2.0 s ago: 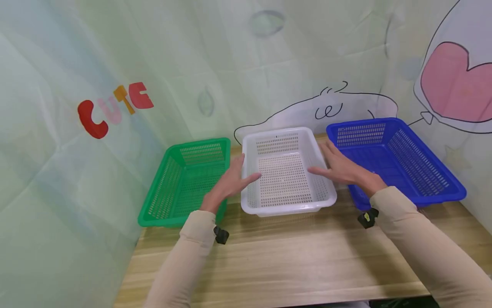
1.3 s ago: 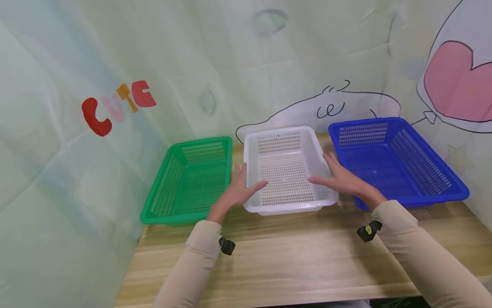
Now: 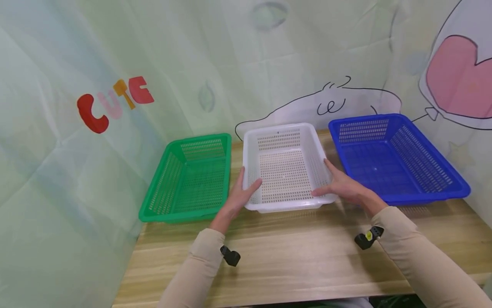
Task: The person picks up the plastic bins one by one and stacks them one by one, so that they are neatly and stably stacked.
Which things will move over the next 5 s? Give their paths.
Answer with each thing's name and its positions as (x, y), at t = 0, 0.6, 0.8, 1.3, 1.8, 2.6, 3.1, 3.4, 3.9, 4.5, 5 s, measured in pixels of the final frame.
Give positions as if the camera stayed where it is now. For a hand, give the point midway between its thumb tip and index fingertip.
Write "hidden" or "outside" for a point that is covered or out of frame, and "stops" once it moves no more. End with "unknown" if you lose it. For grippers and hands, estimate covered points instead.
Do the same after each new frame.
white plastic basket: (286, 166) (286, 166) (286, 166) (286, 167) (288, 161) (275, 150) (257, 146) (246, 146) (223, 149) (202, 153) (186, 152)
left hand: (243, 171) (245, 181) (245, 181) (246, 182) (246, 174) (234, 161) (216, 158) (203, 159) (177, 165) (157, 169) (137, 172)
right hand: (306, 173) (309, 176) (309, 176) (309, 177) (311, 171) (297, 158) (277, 155) (265, 154) (238, 161) (214, 165) (200, 163)

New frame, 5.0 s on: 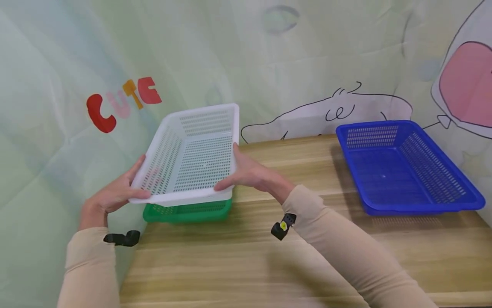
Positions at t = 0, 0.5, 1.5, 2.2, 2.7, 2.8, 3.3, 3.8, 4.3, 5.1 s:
white plastic basket: (193, 153) (188, 158) (194, 168) (196, 177) (198, 181) (198, 182) (199, 183) (199, 183) (202, 184) (219, 181)
green plastic basket: (190, 211) (190, 211) (190, 211) (190, 211) (190, 211) (190, 211) (190, 211) (207, 214) (206, 218) (222, 221)
left hand: (144, 172) (138, 175) (146, 182) (149, 191) (152, 195) (152, 195) (153, 197) (155, 199) (157, 199) (174, 198)
right hand: (207, 165) (201, 167) (206, 174) (209, 183) (216, 189) (215, 190) (215, 193) (217, 193) (222, 193) (243, 189)

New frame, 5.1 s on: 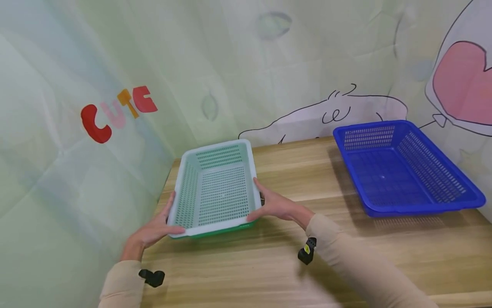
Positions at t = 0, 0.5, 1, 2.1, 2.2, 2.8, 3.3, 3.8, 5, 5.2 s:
white plastic basket: (217, 187) (233, 183) (252, 180) (276, 175) (277, 176) (281, 174) stops
green plastic basket: (218, 231) (235, 228) (255, 225) (280, 222) stops
left hand: (172, 206) (189, 202) (207, 198) (233, 192) (234, 192) (238, 190) (238, 190) (237, 190) (280, 170) (291, 172)
right hand: (242, 195) (259, 192) (279, 189) (307, 185) (308, 185) (311, 185) (311, 185) (311, 185) (359, 168) (370, 165)

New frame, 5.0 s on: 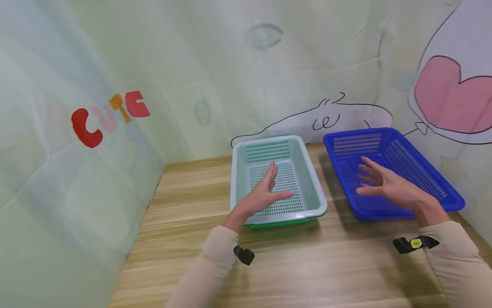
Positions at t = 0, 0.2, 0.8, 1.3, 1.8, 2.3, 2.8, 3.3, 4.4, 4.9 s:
left hand: (273, 175) (284, 176) (315, 178) (337, 184) (341, 189) (344, 193) stops
right hand: (348, 172) (359, 169) (390, 168) (407, 171) unknown

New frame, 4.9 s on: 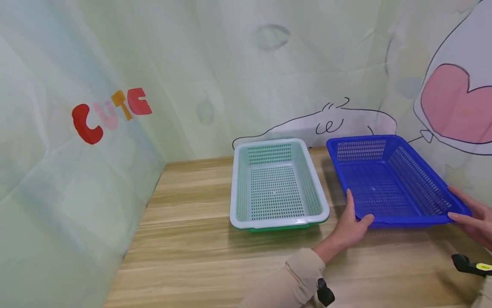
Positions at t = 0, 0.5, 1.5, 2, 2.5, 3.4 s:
blue plastic basket: (391, 181) (393, 178) (384, 165) (373, 158) (372, 159) (341, 156)
left hand: (349, 199) (348, 195) (335, 178) (323, 175) (321, 174) (289, 171)
right hand: (432, 197) (435, 193) (427, 178) (419, 174) (418, 173) (383, 166)

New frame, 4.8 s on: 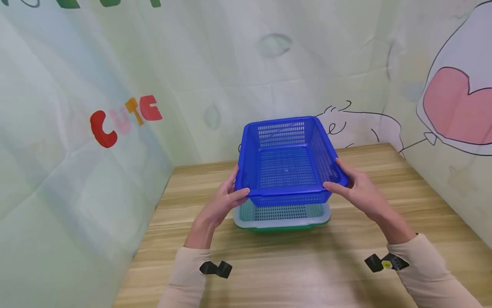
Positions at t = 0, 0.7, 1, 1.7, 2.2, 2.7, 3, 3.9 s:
blue plastic basket: (288, 159) (279, 164) (279, 168) (280, 172) (281, 174) (280, 176) stops
left hand: (236, 176) (227, 180) (229, 184) (231, 190) (232, 192) (233, 195) stops
right hand: (320, 169) (310, 173) (308, 177) (306, 184) (307, 186) unknown

